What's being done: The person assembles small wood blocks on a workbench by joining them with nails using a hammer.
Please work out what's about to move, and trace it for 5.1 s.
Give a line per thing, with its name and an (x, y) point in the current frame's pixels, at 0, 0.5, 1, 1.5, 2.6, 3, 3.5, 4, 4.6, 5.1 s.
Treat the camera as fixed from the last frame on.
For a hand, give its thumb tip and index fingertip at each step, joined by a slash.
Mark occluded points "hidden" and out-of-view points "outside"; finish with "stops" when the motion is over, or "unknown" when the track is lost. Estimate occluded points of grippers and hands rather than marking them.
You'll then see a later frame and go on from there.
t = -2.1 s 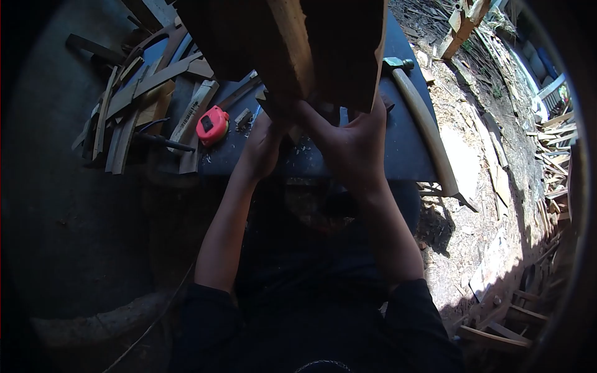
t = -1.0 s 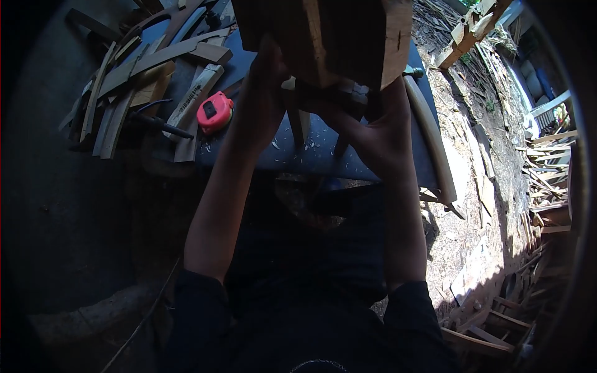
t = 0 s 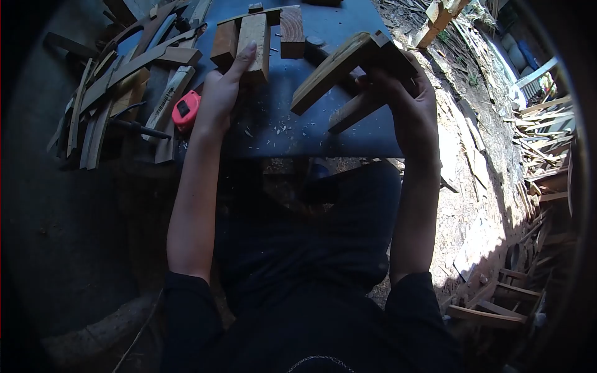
three wood blocks joined by a crosspiece: (254, 42) (260, 49) (255, 61) (255, 61) (255, 61) (255, 61) (255, 61) (257, 60) (253, 49) (255, 51)
U-shaped two-legged wooden frame: (359, 70) (371, 78) (346, 79) (357, 125) (374, 166) (365, 162) (327, 82) (342, 77) (351, 72) (350, 73)
left hand: (254, 48)/(255, 61) (254, 55)/(257, 64) (315, 106)/(295, 78) (359, 158)/(328, 127) (335, 135)/(374, 160) (330, 134)/(366, 156) (235, 42)/(215, 44) (243, 46)/(230, 59) (232, 32)/(230, 37) (245, 42)/(230, 34)
right hand: (377, 74)/(378, 54) (393, 75)/(390, 62) (362, 83)/(362, 59) (416, 62)/(366, 81) (495, 89)/(390, 98) (491, 82)/(379, 85) (313, 8)/(341, 48) (340, 41)/(359, 10) (345, 87)/(362, 38) (344, 94)/(360, 44)

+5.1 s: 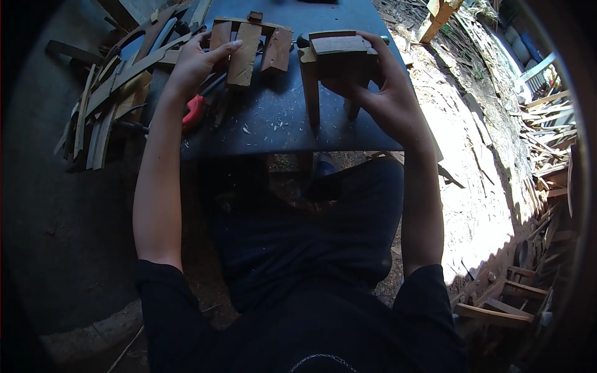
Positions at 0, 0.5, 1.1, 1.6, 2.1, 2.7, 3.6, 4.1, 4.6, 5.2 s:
three wood blocks joined by a crosspiece: (245, 50) (245, 52) (239, 21) outside outside outside outside outside outside outside
U-shaped two-legged wooden frame: (338, 65) (338, 66) (338, 67) (335, 65) (336, 70) (334, 72) (334, 71) (333, 77) stops
left hand: (238, 43)/(225, 36) (235, 50)/(212, 29) (215, 18)/(209, 3) outside outside outside (331, 7)/outside (326, 77)/(320, 34) (327, 68)/(319, 38) (329, 70)/(313, 34)
right hand: (333, 86)/(346, 37) (335, 87)/(347, 37) (332, 89)/(345, 43) (338, 76)/(344, 43) (335, 72)/(342, 40) (337, 72)/(343, 37) (345, 53)/(353, 22) (344, 55)/(348, 27) (344, 59)/(349, 29) (344, 62)/(353, 23)

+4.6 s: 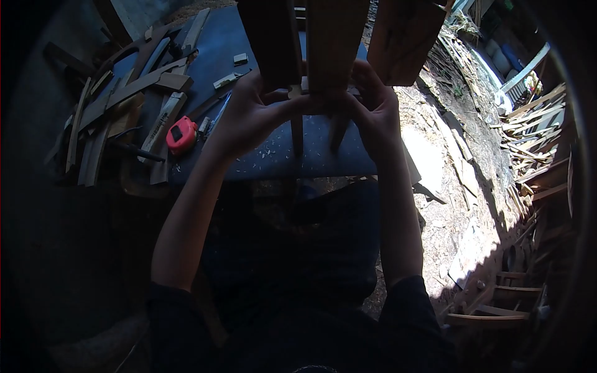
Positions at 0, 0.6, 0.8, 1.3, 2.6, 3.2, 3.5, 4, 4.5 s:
three wood blocks joined by a crosspiece: (334, 37) (333, 37) (333, 38) (334, 37) (287, 27) (287, 27) (289, 41) (302, 47) (322, 45)
left hand: (314, 103)/(307, 74) (316, 107)/(302, 70) (315, 111)/(303, 66) (314, 116)/(301, 68) (246, 152)/(251, 138) (300, 126)/(261, 85) (320, 106)/(286, 69) (322, 90)/(298, 67) (330, 86)/(314, 63)
right hand: (329, 95)/(335, 65) (330, 99)/(338, 59) (326, 103)/(342, 58) (328, 107)/(339, 61) (384, 189)/(395, 160) (373, 181)/(374, 163) (355, 144)/(380, 109) (328, 119)/(336, 87) (327, 113)/(334, 83)

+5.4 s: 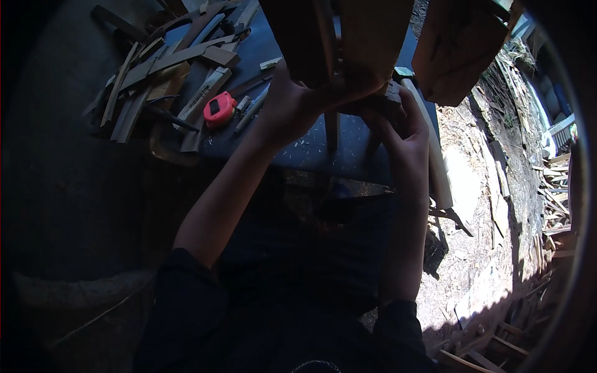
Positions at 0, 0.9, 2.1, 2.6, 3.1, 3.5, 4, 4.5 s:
three wood blocks joined by a crosspiece: (371, 37) (372, 35) (360, 31) (353, 35) (339, 27) (334, 27) (322, 23) (324, 24)
left hand: (369, 89)/(359, 57) (366, 86)/(359, 52) (364, 94)/(355, 59) (362, 88)/(341, 57) (357, 89)/(335, 57) (349, 87)/(332, 64) (340, 88)/(316, 54) (342, 88)/(324, 62)

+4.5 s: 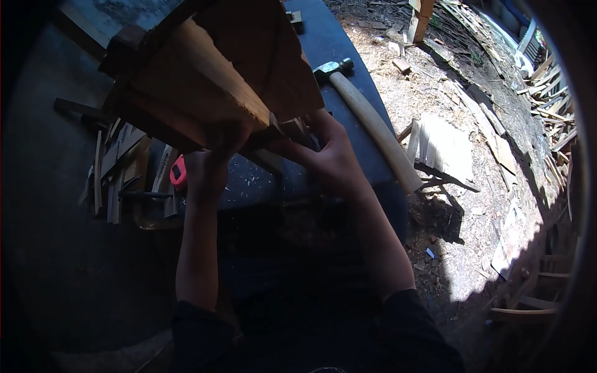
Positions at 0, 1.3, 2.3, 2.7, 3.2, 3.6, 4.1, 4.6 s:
three wood blocks joined by a crosspiece: (205, 79) (200, 104) (240, 122) (244, 127) (245, 123) (243, 124) (238, 135) (237, 137)
U-shaped two-legged wooden frame: (278, 140) outside outside outside (220, 4) outside outside outside
left hand: (241, 130)/(228, 108) (211, 135)/(200, 126) (228, 152)/(225, 132) (234, 156)/(228, 140) (235, 152)/(229, 139) (234, 152)/(227, 138) (230, 150)/(224, 134) (230, 160)/(221, 139)
right hand: (274, 146)/(281, 110) outside outside outside outside outside outside outside

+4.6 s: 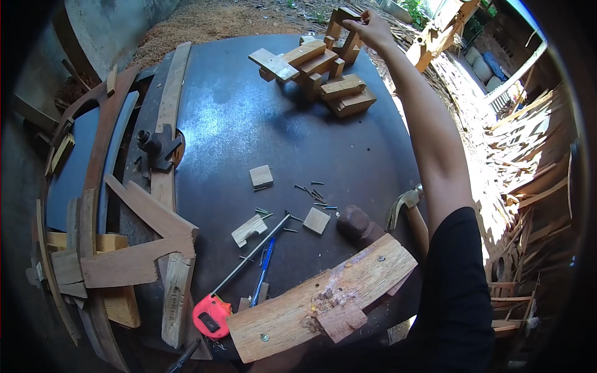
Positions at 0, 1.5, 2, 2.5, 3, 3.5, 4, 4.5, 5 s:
three wood blocks joined by a crosspiece: (325, 298) (303, 289) (305, 291) (299, 287) (299, 286) (299, 288) (315, 269) (319, 286) (331, 333)
U-shaped two-legged wooden frame: (344, 33) (384, 59) (382, 56) (391, 68) (391, 69) (391, 71) (494, 122) (457, 332) (385, 341)
left hand: (325, 330)/(295, 294) (317, 328)/(298, 305) (317, 336)/(300, 307) (313, 333)/(284, 313) (312, 330)/(285, 315) (313, 331)/(282, 312) (320, 311)/(308, 291) (328, 330)/(297, 303) (389, 370)/outside
right hand: (344, 24)/(363, 19) (382, 47)/(383, 45) (394, 42)/(389, 53) (405, 52)/(398, 63) (401, 49)/(393, 61) (418, 46)/(407, 50) (536, 96)/(501, 70) (509, 307)/(463, 304) (428, 327)/(390, 317)

